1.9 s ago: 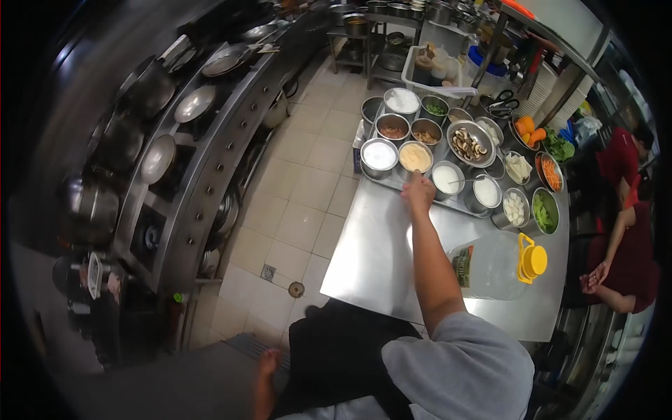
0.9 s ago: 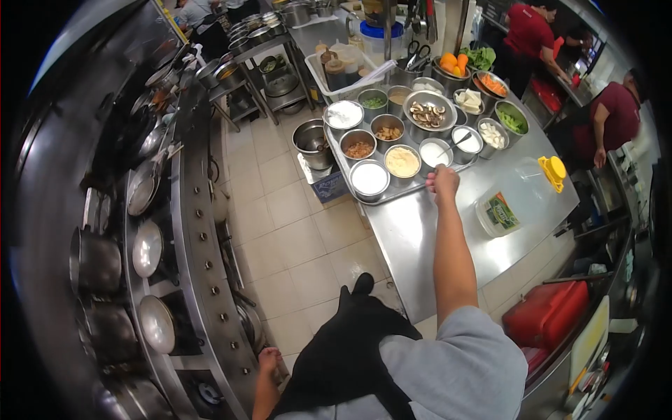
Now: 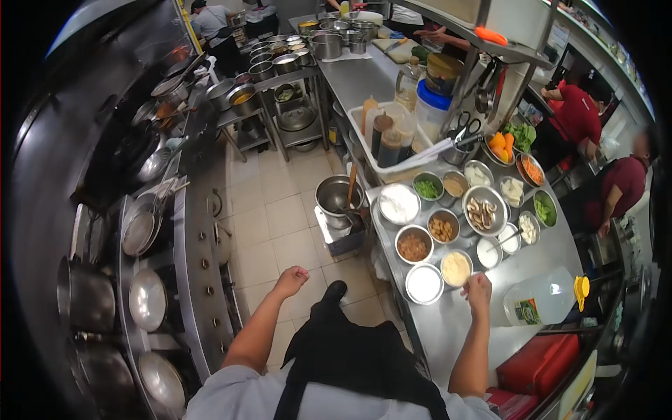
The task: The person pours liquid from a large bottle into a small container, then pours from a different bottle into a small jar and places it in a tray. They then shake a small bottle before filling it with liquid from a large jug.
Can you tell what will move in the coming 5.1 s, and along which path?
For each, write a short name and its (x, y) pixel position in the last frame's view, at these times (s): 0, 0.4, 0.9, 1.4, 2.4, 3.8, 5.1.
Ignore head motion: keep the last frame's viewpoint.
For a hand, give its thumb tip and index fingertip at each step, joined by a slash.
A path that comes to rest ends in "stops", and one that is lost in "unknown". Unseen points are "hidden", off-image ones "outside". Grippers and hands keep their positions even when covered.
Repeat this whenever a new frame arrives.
translucent plastic squeeze bottle: (359, 118) (359, 118) (370, 117) (357, 106) (451, 329) (467, 323) (483, 313)
white nozzle cap: hidden hidden (371, 114) (358, 99) (464, 333) (483, 327) hidden
left hand: (307, 273)/(305, 273) (333, 167)/(333, 167) (372, 123)/(376, 105) (364, 111)/(361, 94) (463, 353)/(468, 325) (486, 340)/(478, 321) (493, 323)/(495, 309)
right hand: (470, 274)/(468, 278) (484, 306)/(480, 310) outside/(405, 417) (450, 416)/outside (444, 348)/(466, 330) (579, 300)/(599, 287) (498, 321)/(507, 307)

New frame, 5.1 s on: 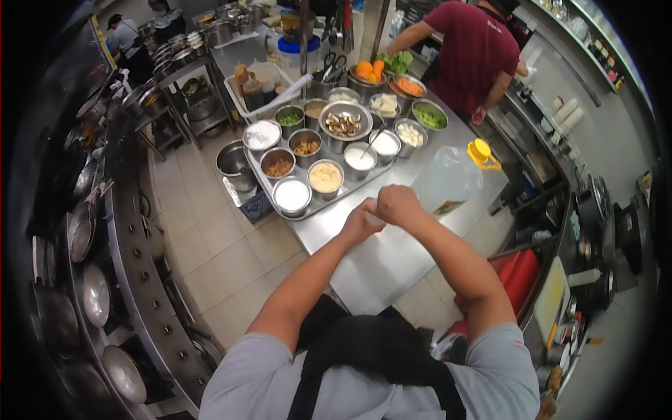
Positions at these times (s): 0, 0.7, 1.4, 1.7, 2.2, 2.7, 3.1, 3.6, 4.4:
large clear plastic jug with yellow handle: (452, 178) (452, 178) (452, 178) (452, 178) (443, 191) (448, 184) stops
white nozzle cap: hidden hidden (408, 195) (407, 242) stops
yellow screw cap: (480, 149) (480, 149) (480, 149) (480, 149) (483, 149) (470, 142) (471, 143) (470, 141) (468, 138)
left hand: (384, 222)/(379, 207) (379, 223)/(375, 202) (382, 224)/(368, 193) (377, 230)/(348, 205) (495, 162)/(499, 144) (483, 155)/(484, 138) (491, 153)/(481, 137) (496, 144)/(474, 136) (489, 154)/(484, 138)
right hand: (377, 212)/(386, 198) (364, 203)/(377, 186) (401, 207)/(404, 185) (408, 248)/(414, 229) (460, 153)/(477, 148) (466, 155)/(471, 140) (465, 159)/(470, 144) (467, 161)/(469, 144) (473, 161)/(475, 143)

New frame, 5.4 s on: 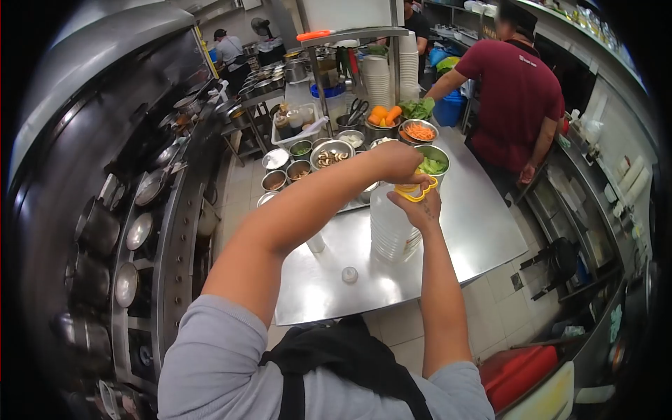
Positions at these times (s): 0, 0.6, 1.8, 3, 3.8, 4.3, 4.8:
large clear plastic jug with yellow handle: (395, 220) (393, 219) (395, 232) (388, 217) (370, 213) (381, 221) (396, 219)
translucent plastic squeeze bottle: (315, 243) (315, 243) (315, 243) (315, 243) (303, 231) (234, 256) (178, 261)
yellow screw cap: (416, 173) (400, 159) (399, 193) (318, 278) stops
left hand: (426, 180)/(408, 165) (410, 151)/(397, 158) (395, 189)/(386, 183) (317, 266)/(296, 245) (300, 237)/(291, 218) (237, 257)/(227, 244) (177, 259)/(171, 250)
right hand: (389, 193)/(405, 177) (387, 192)/(397, 174) (392, 184)/(398, 170) (378, 180)/(398, 170) (359, 185)/(376, 169) (382, 178)/(397, 175) (253, 199)/(269, 181)

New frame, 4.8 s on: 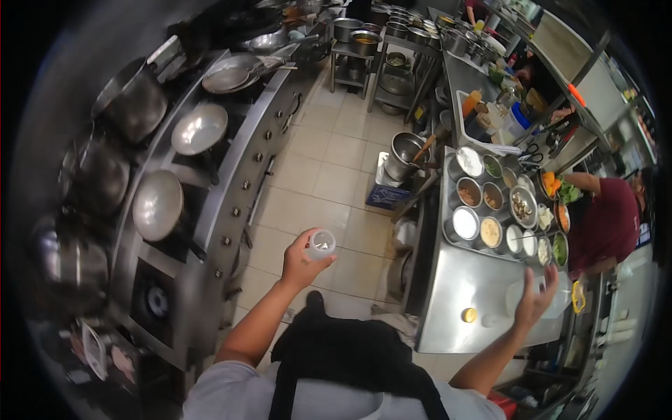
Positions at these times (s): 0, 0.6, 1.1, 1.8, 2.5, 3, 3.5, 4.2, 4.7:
translucent plastic squeeze bottle: (319, 246) (323, 126) (356, 36) (402, 4) (453, 2) (471, 16) (475, 22) stops
left hand: (333, 253)/(321, 230) (337, 132)/(329, 115) (366, 33)/(359, 23) (406, 8)/(404, 4) (452, 6)/(451, 3) (470, 18)/(467, 15) (473, 23)/(470, 22) unknown
right hand: (531, 270)/(551, 266) (328, 163)/(345, 133) (350, 45)/(360, 36) (413, 50)/(422, 51) (454, 56)/(460, 56) (462, 64)/(470, 65) (463, 66)/(470, 68) unknown

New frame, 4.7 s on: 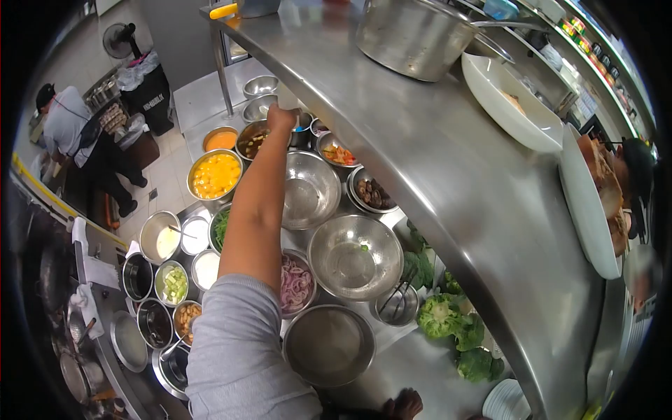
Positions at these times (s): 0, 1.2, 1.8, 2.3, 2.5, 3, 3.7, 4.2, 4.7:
translucent plastic squeeze bottle: (287, 100) (293, 110) (288, 101) (204, 100) (222, 173) outside hidden hidden hidden
left hand: (295, 107)/(283, 105) (296, 121)/(282, 118) (298, 108)/(279, 106) (224, 109)/(220, 89) (228, 122)/(189, 96) outside unknown
right hand: (393, 399)/(407, 392) (395, 399)/(406, 391) (392, 400)/(408, 390) (396, 407)/(412, 398) outside/(402, 413) outside outside unknown

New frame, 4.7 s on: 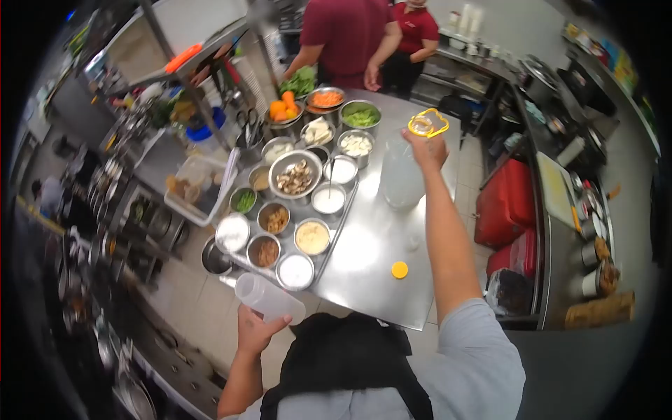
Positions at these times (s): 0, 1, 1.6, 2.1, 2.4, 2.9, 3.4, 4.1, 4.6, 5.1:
large clear plastic jug with yellow handle: (405, 170) (379, 246) (363, 258) (357, 263) stops
translucent plastic squeeze bottle: (269, 299) (344, 298) (324, 329) (321, 336) stops
left hand: (288, 315)/(276, 289) (350, 318)/(336, 293) (327, 346)/(317, 322) (325, 353)/(316, 331) (325, 354)/(316, 332) (325, 353)/(316, 332) stops
right hand: (403, 130)/(422, 126) (352, 264)/(362, 236) (330, 307)/(330, 292) (326, 318)/(325, 308) (325, 320)/(324, 310) (323, 321)/(322, 313) unknown

